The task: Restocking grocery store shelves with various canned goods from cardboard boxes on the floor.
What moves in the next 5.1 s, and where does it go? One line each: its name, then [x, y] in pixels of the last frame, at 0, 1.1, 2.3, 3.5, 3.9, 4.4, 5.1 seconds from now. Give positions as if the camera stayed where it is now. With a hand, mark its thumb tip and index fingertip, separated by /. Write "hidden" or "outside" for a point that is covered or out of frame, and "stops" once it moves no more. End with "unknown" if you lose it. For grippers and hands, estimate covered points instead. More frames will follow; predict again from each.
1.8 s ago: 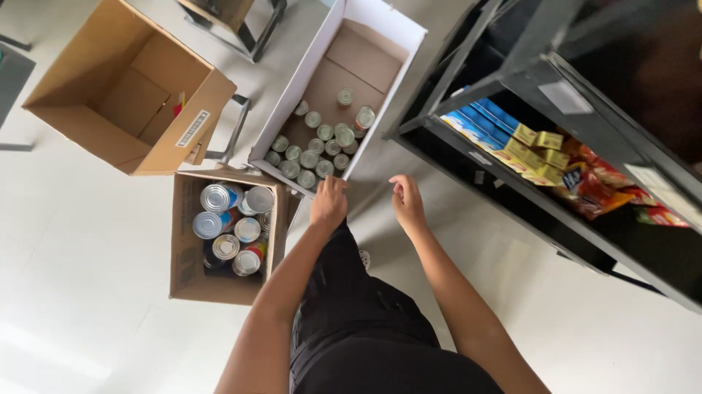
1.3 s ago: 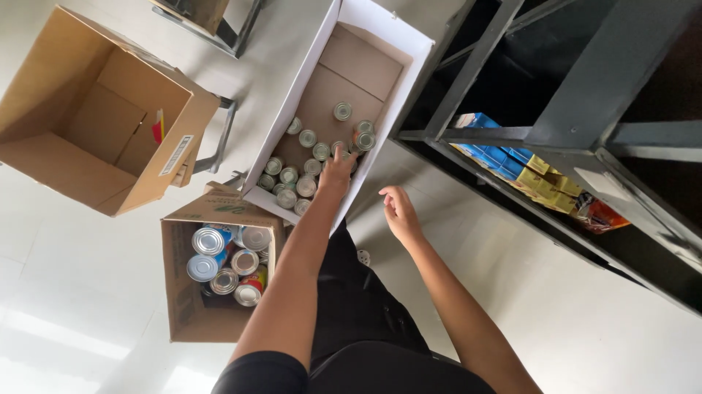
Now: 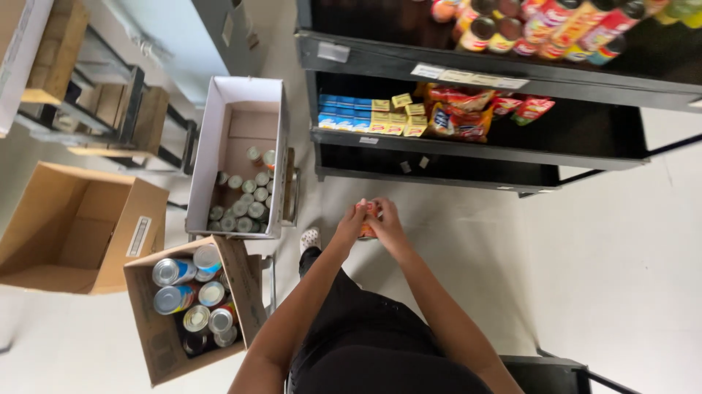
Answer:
small orange-red can: [369, 222] [431, 5] outside outside stops
left hand: [363, 202]/[365, 209] [423, 15]/outside outside [436, 170]/[425, 142] [402, 211]/[390, 186] [359, 237]/[342, 211] [321, 245]/[298, 219]
right hand: [366, 215]/[371, 204] [430, 19]/outside outside [473, 166]/[480, 153] [439, 197]/[443, 184] [395, 214]/[397, 200] [366, 219]/[367, 202]

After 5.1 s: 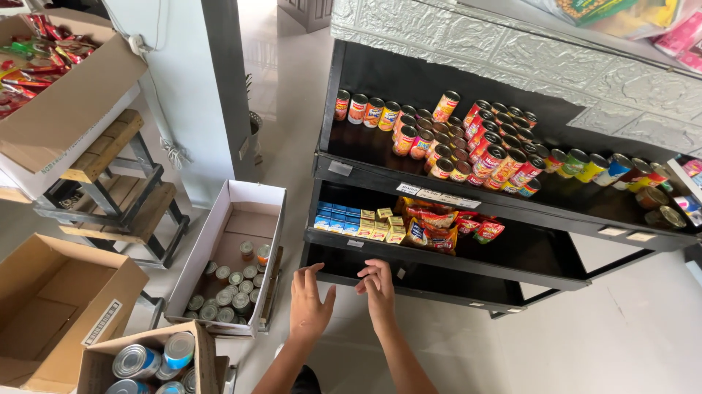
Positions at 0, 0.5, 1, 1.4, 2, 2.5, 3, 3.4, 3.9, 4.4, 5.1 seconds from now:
left hand: [333, 288]/[319, 264] [307, 274]/[293, 252] [269, 233]/[253, 214] [229, 214]/[209, 200] [180, 233]/[156, 223] [172, 280]/[145, 276] [184, 322]/[161, 333] [211, 337]/[192, 349] [211, 317]/[202, 323] [203, 299]/[186, 291] [204, 300]/[192, 289]
right hand: [367, 276]/[368, 263] [344, 261]/[342, 248] [297, 216]/[293, 204] [250, 185]/[243, 174] [201, 189]/[193, 181] [173, 248]/[163, 248] [203, 280]/[205, 286] [211, 286]/[215, 287] [255, 246]/[256, 249] [227, 255]/[221, 247] [227, 288]/[212, 283]

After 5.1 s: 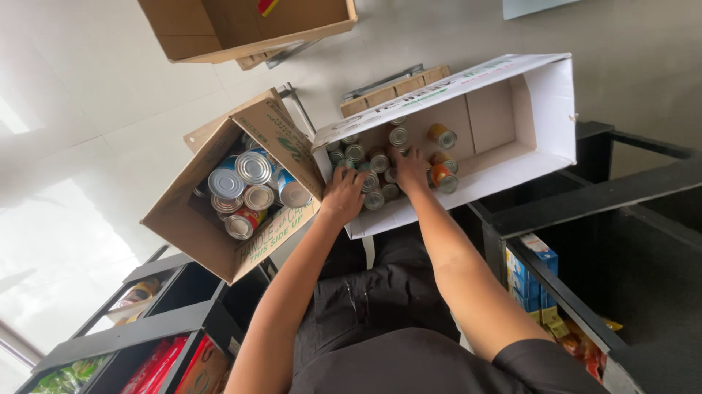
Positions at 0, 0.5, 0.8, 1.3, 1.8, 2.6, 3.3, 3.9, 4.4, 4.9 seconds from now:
small orange and yellow can: [404, 162] [427, 192] [440, 261] outside outside outside outside outside stops
left hand: [362, 197]/[366, 170] [392, 195]/[387, 165] [419, 244]/[419, 219] outside/[487, 363] outside outside outside outside [468, 376]/[502, 379] [391, 311]/[407, 297]
right hand: [395, 175]/[392, 150] [430, 206]/[448, 201] [449, 275]/[458, 265] outside outside outside outside outside outside [434, 313]/[446, 304]

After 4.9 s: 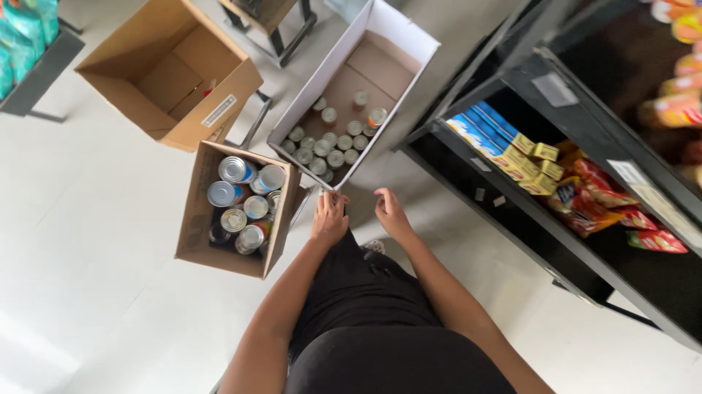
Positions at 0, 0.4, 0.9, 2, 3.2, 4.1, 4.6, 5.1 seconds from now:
teal promo pack of cans: hidden hidden [320, 168] [320, 168] [328, 157] [402, 146] [474, 168] [550, 210]
left hand: [346, 219]/[347, 201] [313, 166]/[317, 154] [297, 126]/[290, 105] [306, 120]/[305, 109] [327, 137]/[314, 129] [404, 107]/[401, 108] [509, 145]/[495, 130] [598, 186]/[597, 169]
right hand: [377, 205]/[377, 192] [358, 172]/[355, 168] [368, 148]/[366, 144] [373, 109]/[371, 97] [341, 127]/[336, 101] [426, 112]/[422, 111] [527, 151]/[512, 145] [617, 215]/[611, 199]

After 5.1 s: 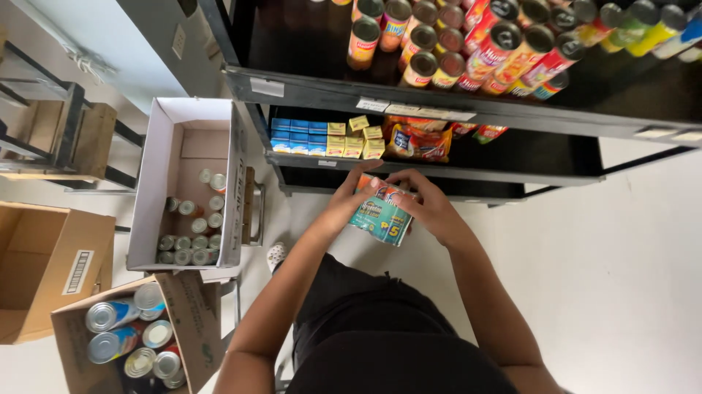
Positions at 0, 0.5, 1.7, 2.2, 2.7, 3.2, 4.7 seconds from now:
teal promo pack of cans: [382, 211] [451, 156] [473, 46] [482, 31] [479, 28] outside [426, 50]
small pink-labelled can: [394, 25] [394, 25] [433, 62] [430, 73] [430, 73] [430, 73] hidden
left hand: [375, 181]/[378, 163] [389, 98]/[386, 86] [419, 86]/[425, 32] [424, 29]/outside [416, 13]/outside [414, 51]/[412, 42] [394, 65]/[390, 49]
right hand: [396, 198]/[392, 185] [455, 148]/[465, 137] [477, 38]/[494, 32] [487, 28]/[503, 21] [483, 27]/[500, 19] outside [401, 76]/[412, 45]

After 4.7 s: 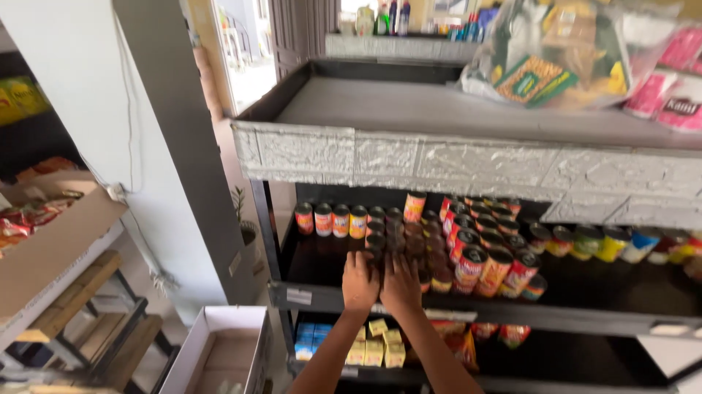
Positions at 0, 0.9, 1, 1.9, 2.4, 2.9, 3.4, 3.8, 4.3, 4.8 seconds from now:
small pink-labelled can: hidden [387, 276] [388, 275] [386, 279] [386, 274] [386, 303] stops
left hand: [373, 267]/[369, 256] [396, 281]/[378, 275] [397, 284]/[379, 276] [389, 283]/[378, 266] [385, 283]/[381, 256] [365, 358]/[366, 338] outside outside outside outside
right hand: [383, 275]/[389, 253] [399, 285]/[399, 263] [401, 283]/[399, 263] [398, 294]/[389, 271] [398, 291]/[390, 280] [391, 361]/[383, 341] outside outside outside outside

